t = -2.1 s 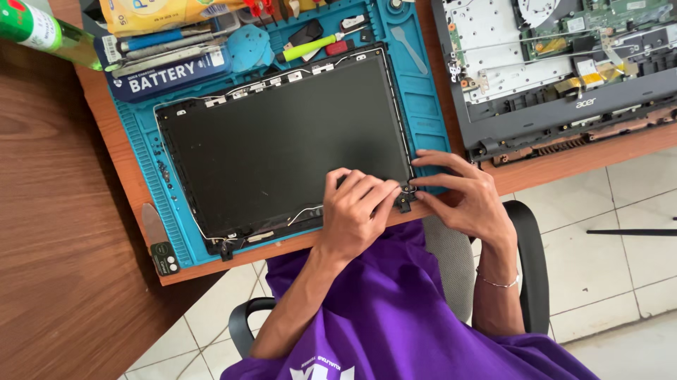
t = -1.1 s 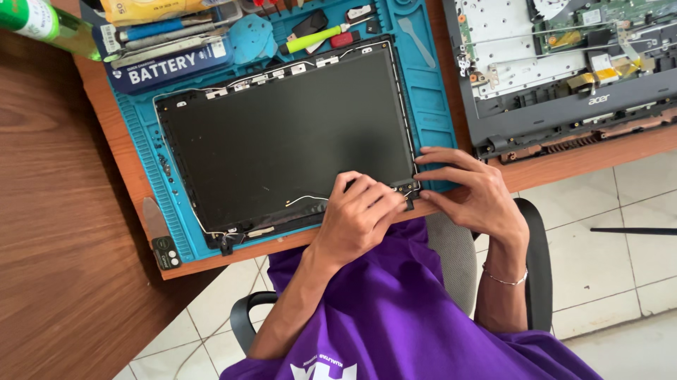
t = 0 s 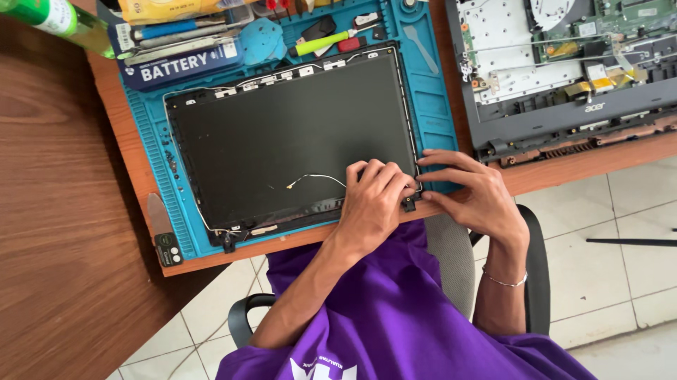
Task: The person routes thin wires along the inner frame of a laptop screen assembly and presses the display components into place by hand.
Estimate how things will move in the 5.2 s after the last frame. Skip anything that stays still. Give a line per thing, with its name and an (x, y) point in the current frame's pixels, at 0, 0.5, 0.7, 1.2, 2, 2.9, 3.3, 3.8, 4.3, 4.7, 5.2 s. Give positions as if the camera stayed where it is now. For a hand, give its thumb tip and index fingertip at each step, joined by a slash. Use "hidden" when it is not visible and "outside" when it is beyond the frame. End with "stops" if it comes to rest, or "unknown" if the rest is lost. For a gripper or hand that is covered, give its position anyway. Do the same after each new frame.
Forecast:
thin white antenna wire: (332, 178) (331, 178) (332, 177) (334, 170) (334, 157) (333, 164) (343, 154) (339, 161) (341, 165) (342, 167) (339, 162)
left hand: (410, 187)/(410, 187) (405, 196)/(408, 197) (407, 192)/(409, 193) (405, 194)/(407, 193) (406, 195)/(407, 192) (401, 199)/(405, 194) (405, 200)/(410, 196) (408, 201)/(409, 198) (411, 203)/(412, 201) (410, 203)/(408, 203) (403, 188)/(402, 182)
right hand: (426, 196)/(422, 178) (426, 198)/(422, 187) (426, 199)/(422, 191) (425, 197)/(423, 190) (426, 200)/(422, 193) (425, 197)/(426, 184) (425, 206)/(426, 192) (426, 203)/(430, 185) (424, 204)/(427, 176) (425, 204)/(426, 176) (424, 201)/(425, 184)

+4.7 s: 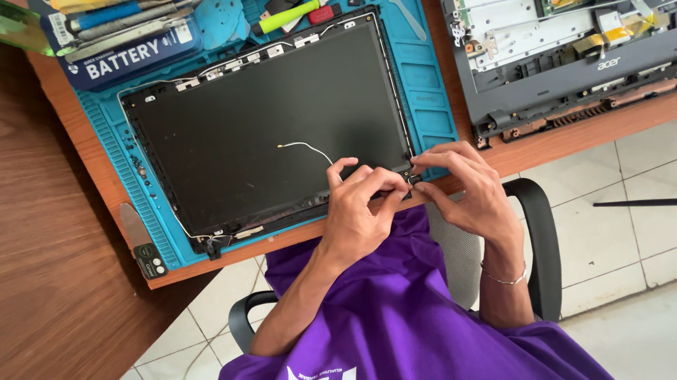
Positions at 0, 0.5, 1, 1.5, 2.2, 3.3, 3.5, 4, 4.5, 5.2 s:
black laptop screen assembly: (273, 132) (273, 132) (273, 132) (273, 132) (273, 132) (273, 132) (273, 132) (273, 132) (259, 152) (245, 142)
thin white antenna wire: (326, 156) (321, 151) (309, 158) (303, 154) (313, 159) (323, 153) (322, 155) (321, 170) (285, 170) (285, 170)
left hand: (402, 189)/(400, 189) (393, 174)/(391, 168) (391, 187)/(387, 183) (387, 177)/(386, 173) (403, 194)/(397, 186) (399, 188)/(403, 189) (389, 189)/(401, 178) (339, 197)/(334, 191) (177, 209)/(146, 202) (162, 199)/(139, 202)
right hand: (418, 187)/(418, 158) (417, 185)/(417, 167) (412, 184)/(413, 175) (408, 188)/(408, 179) (410, 194)/(412, 185) (424, 189)/(419, 177) (419, 188)/(421, 166) (419, 161)/(427, 121) (392, 128)/(409, 76) (375, 121)/(380, 77)

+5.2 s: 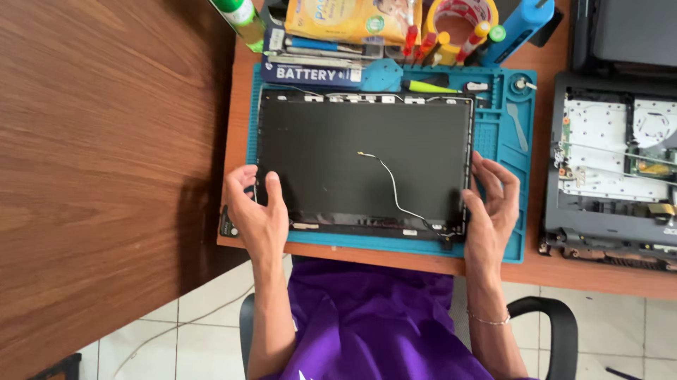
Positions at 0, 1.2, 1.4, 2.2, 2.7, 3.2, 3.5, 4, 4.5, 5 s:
thin white antenna wire: (395, 191) (388, 201) (388, 206) (390, 196) (387, 195) (385, 196) (382, 195) (383, 196) (391, 200) (394, 202)
left hand: (273, 175)/(254, 169) (437, 241)/(444, 238) (448, 242)/(449, 240) (433, 233)/(440, 227) (436, 230)/(438, 226) (434, 229)/(436, 225) (434, 227)/(434, 223) (435, 229)/(436, 224) (452, 253)/(445, 238) (447, 248)/(452, 247)
right hand: (466, 194)/(486, 164) (472, 246)/(472, 240) (470, 246)/(470, 237) (457, 247)/(464, 240) (453, 248)/(459, 238) (460, 249)/(462, 244) (451, 246)/(457, 243) (456, 247)/(461, 244) (474, 248)/(472, 239) (473, 248)/(472, 239)

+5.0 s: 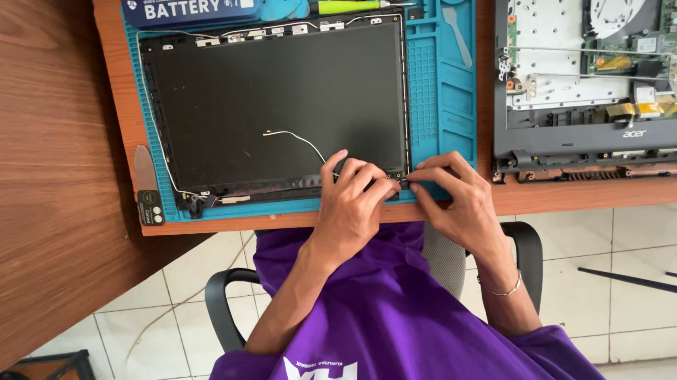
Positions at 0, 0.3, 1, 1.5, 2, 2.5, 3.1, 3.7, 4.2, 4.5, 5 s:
thin white antenna wire: (317, 151) (314, 160) (323, 149) (324, 131) (324, 131) (333, 127) (328, 146) (327, 148) stops
left hand: (389, 189)/(393, 187) (392, 190)/(388, 184) (389, 187)/(393, 183) (394, 178)/(395, 180) (381, 183)/(391, 180) (397, 179)/(396, 180) (409, 171)/(402, 170) (403, 167)/(404, 169) (410, 168)/(406, 164) (412, 172)/(410, 166) (406, 162)/(403, 158)

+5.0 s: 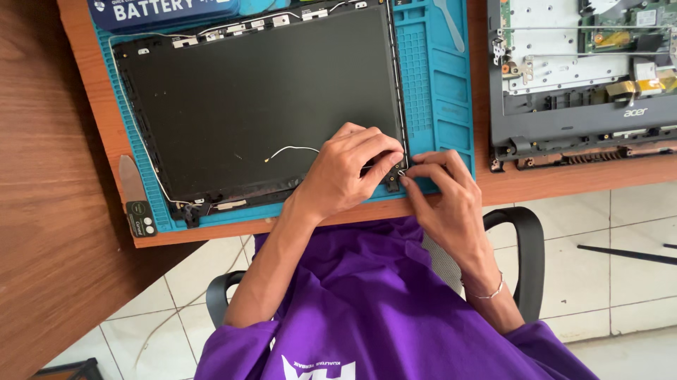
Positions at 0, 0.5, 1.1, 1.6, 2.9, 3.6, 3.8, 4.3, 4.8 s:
left hand: (399, 156)/(395, 152) (398, 155)/(394, 152) (398, 155)/(394, 152) (398, 155)/(394, 151) (399, 158)/(396, 155) (397, 160)/(394, 156) (397, 161)/(393, 158) (394, 169)/(393, 167) (387, 186)/(393, 183)

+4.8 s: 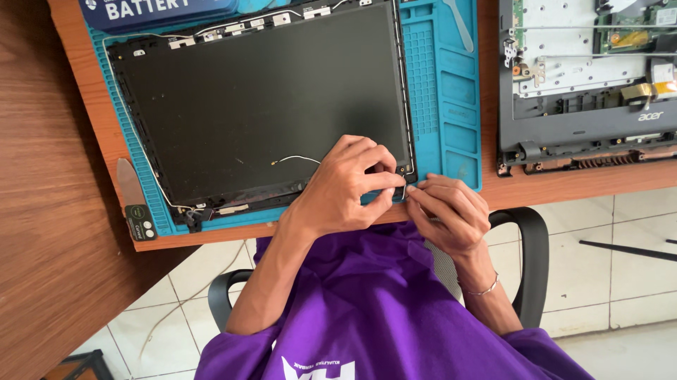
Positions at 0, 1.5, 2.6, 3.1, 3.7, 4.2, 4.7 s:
thin white antenna wire: (314, 159) (323, 124) (316, 132) (301, 141) (292, 180) (293, 195) (293, 194)
left hand: (392, 189)/(398, 186) (399, 183)/(394, 182) (389, 188)/(386, 182) (383, 188)/(376, 180) (383, 202)/(377, 195) (388, 189)/(388, 181) (384, 183)/(390, 178)
right hand: (411, 189)/(413, 187) (413, 189)/(412, 185) (411, 185)/(410, 175) (391, 190)/(389, 178) (415, 183)/(416, 173) stops

